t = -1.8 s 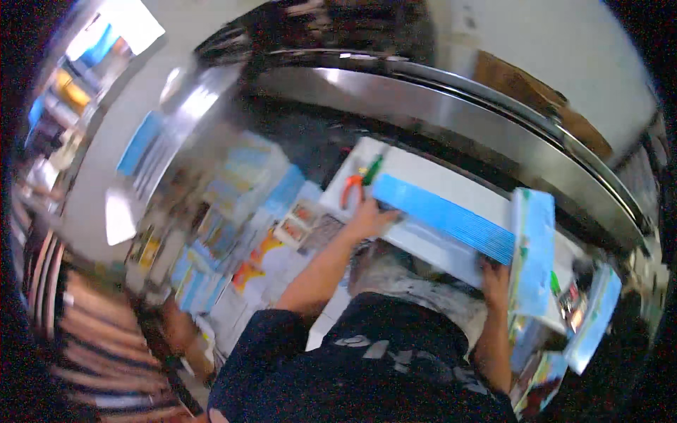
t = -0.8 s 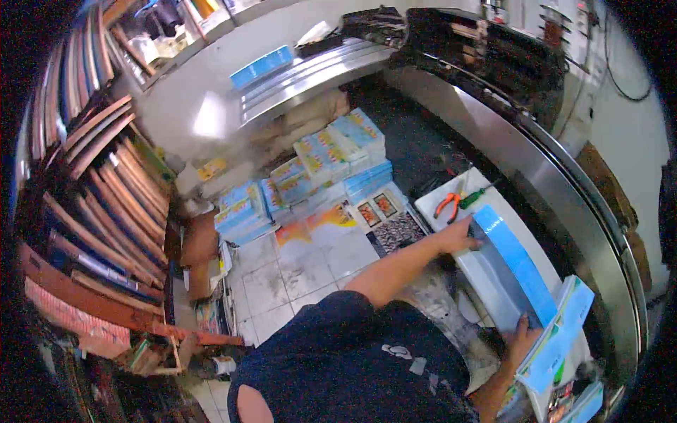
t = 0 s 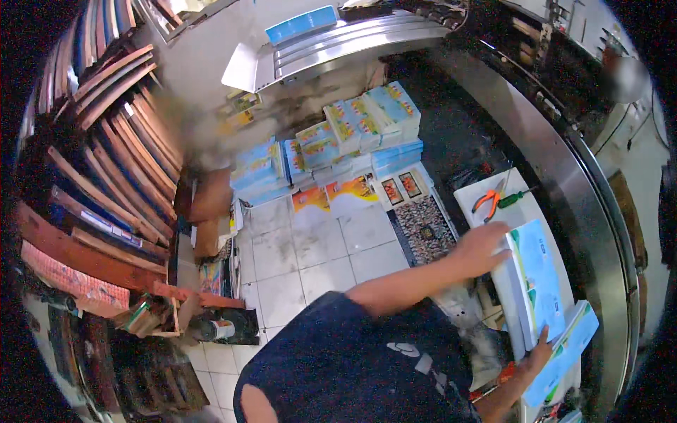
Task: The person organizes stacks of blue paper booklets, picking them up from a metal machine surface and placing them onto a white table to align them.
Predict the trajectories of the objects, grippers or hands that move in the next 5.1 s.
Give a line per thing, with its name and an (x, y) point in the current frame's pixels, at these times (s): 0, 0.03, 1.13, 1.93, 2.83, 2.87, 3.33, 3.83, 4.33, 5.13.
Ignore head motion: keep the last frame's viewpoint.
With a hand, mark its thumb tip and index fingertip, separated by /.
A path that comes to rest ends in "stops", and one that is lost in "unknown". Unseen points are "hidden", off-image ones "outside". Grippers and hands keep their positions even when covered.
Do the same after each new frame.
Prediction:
blue booklet: hidden hidden hidden hidden (523, 283) (523, 283) (528, 279) (540, 272) (542, 273) (603, 204)
left hand: (505, 253)/(501, 229) (494, 255)/(491, 230) (366, 340)/(359, 340) (387, 282)/(383, 282) (429, 228)/(431, 218) (432, 229)/(434, 218) (475, 287)/(486, 277) (476, 303)/(495, 293) (476, 303)/(494, 295) (471, 291)/(490, 282)
right hand: (549, 326)/(554, 329) (549, 326)/(554, 329) (541, 339)/(549, 343) (529, 345)/(536, 354) (523, 330)/(551, 328) (517, 325)/(547, 319) (518, 312)/(530, 297) (569, 264)/(570, 256) (569, 269)/(571, 260) (596, 235)/(597, 217)

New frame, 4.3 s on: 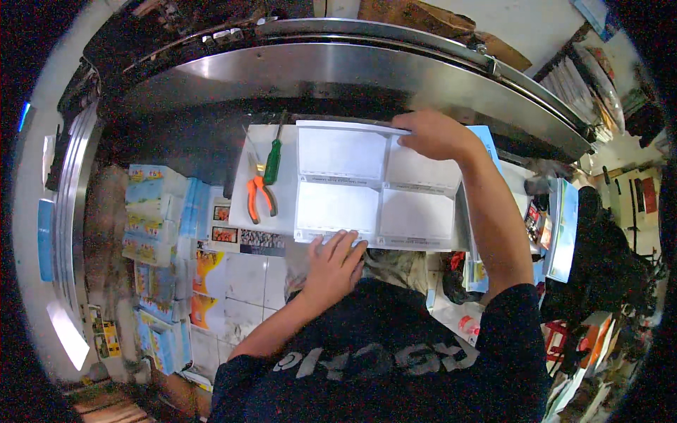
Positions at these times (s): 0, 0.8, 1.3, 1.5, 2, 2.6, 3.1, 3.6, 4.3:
blue booklet: (379, 182) (371, 43) (373, 46) (373, 46) (373, 46) (373, 46) (373, 46) (373, 46) (219, 60)
left hand: (359, 264)/(363, 244) (342, 269)/(344, 250) (315, 257)/(305, 241) (316, 263)/(300, 246) (303, 247)/(272, 227) (316, 240)/(301, 204) (320, 239)/(305, 204) (304, 236)/(283, 202) (200, 68)/(203, 70)
right hand: (401, 141)/(394, 128) (396, 74)/(379, 59) (374, 253)/(374, 217) (377, 248)/(370, 213) (383, 253)/(367, 219) (395, 253)/(375, 217) (394, 251)/(375, 216) (401, 256)/(382, 222) (385, 265)/(384, 225)

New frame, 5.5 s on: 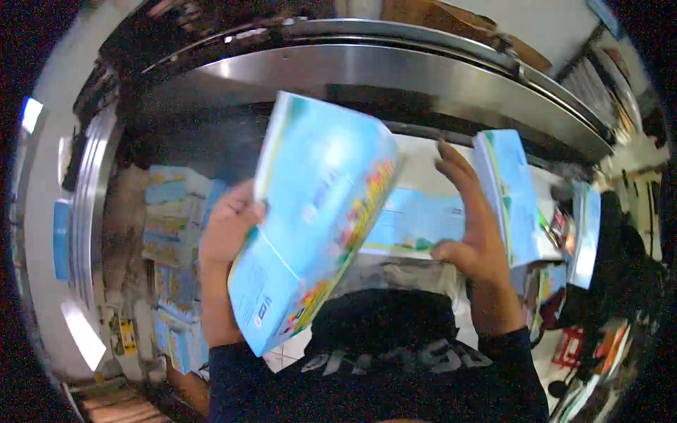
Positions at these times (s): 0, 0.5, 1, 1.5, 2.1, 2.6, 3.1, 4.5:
stack of blue booklets: (407, 223) (407, 223) (407, 223) (407, 223) (407, 223) (413, 225) (409, 229) (412, 207)
blue booklet: (309, 217) (376, 290) (426, 288) (422, 277) (439, 227) (424, 205) (428, 193) hidden
left hand: (265, 208)/(272, 185) (353, 270)/(363, 246) (368, 294)/(381, 272) (326, 311)/(332, 280) (341, 251)/(295, 205) (350, 239)/(313, 204) (343, 241)/(309, 203) (355, 229)/(323, 190)
right hand: (420, 251)/(442, 168) (443, 303)/(448, 258) (496, 277)/(505, 265) (495, 257)/(517, 239) (482, 277)/(485, 251) (474, 263)/(494, 235) (467, 249)/(489, 220) (469, 240)/(515, 219)

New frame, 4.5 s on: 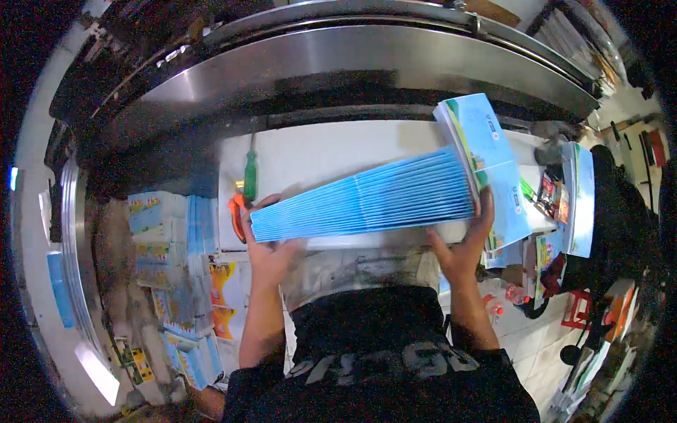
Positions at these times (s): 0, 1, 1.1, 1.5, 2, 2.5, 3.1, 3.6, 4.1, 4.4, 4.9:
stack of blue booklets: (360, 201) (349, 185) (350, 184) (338, 195) (361, 191) (353, 203) (364, 215) stops
blue booklet: hidden (404, 256) (409, 255) (469, 191) (483, 161) (488, 162) stops
blue booklet: hidden hidden hidden hidden hidden hidden (366, 210) (363, 180) outside (330, 23) (153, 92)
left hand: (302, 238)/(262, 205) (289, 227)/(243, 200) (290, 228)/(243, 199) (283, 224)/(243, 198) (288, 230)/(260, 203) (291, 224)/(270, 204) (298, 196)/(269, 187) (371, 266)/(360, 236) (358, 278)/(360, 255) (359, 268)/(361, 244) (354, 275)/(337, 268)
right hand: (433, 226)/(484, 194) (340, 263)/(335, 245) (341, 259)/(337, 242) (490, 172)/(497, 168) (494, 133)/(507, 132) (422, 218)/(415, 166) (371, 259)/(361, 216) (368, 134)/(368, 123) outside (350, 50)/(338, 36) (379, 260)/(366, 215)

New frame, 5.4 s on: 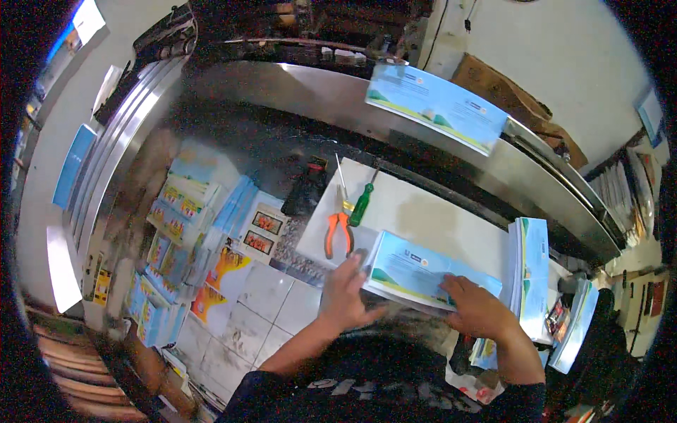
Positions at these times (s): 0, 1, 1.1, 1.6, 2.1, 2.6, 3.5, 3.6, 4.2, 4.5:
blue booklet: (435, 272) (124, 100) stops
blue booklet: hidden (430, 278) (430, 278) (432, 271) (470, 48) (124, 89) stops
blue booklet: hidden hidden hidden hidden (429, 278) (429, 278) (463, 178) (503, 84) (157, 68) (157, 68)
left hand: (388, 306)/(366, 266) (391, 302)/(370, 260) (392, 303)/(369, 260) (387, 305)/(372, 252) (388, 300)/(378, 256) stops
right hand: (450, 318)/(444, 282) (467, 227)/(471, 204) (453, 254)/(462, 226) (449, 312)/(441, 283) (556, 111)/(549, 91) (434, 303)/(446, 263) (544, 181)/(539, 166) (558, 131)/(550, 99) (440, 320)/(442, 281) (451, 311)/(444, 283)

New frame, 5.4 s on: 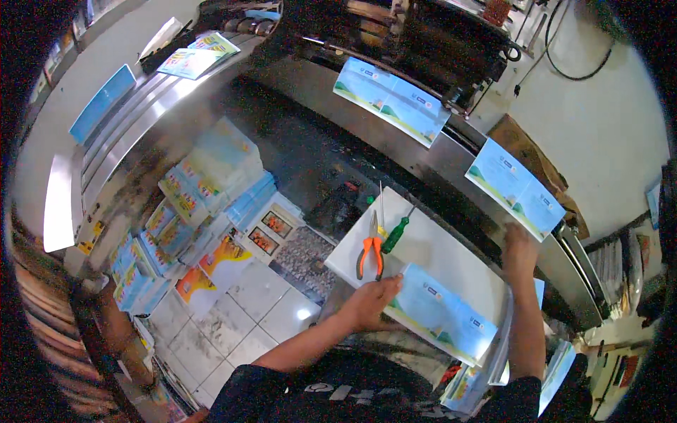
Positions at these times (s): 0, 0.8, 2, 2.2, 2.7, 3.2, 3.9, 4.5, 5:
blue booklet: (440, 313) (486, 253) (392, 102) (392, 102) (392, 102) (392, 102) (392, 102) hidden hidden
blue booklet: hidden (440, 310) (448, 305) (451, 293) (536, 146) (396, 100) stops
blue booklet: hidden hidden hidden hidden (437, 310) (437, 310) (508, 213) (530, 164) (530, 164)
left hand: (397, 325)/(397, 284) (396, 325)/(394, 277) (387, 306)/(377, 264) (369, 255)/(358, 228) (380, 260)/(358, 228) (380, 262)/(357, 229) (382, 256)/(358, 225) (383, 253)/(358, 223) (384, 251)/(370, 222)
right hand: (507, 240)/(509, 225) (536, 255)/(534, 244) (446, 341)/(451, 312) (483, 307)/(479, 294) (547, 186)/(545, 162) (442, 336)/(455, 308) (550, 233)/(547, 218) (499, 249)/(500, 236) (451, 331)/(453, 304)

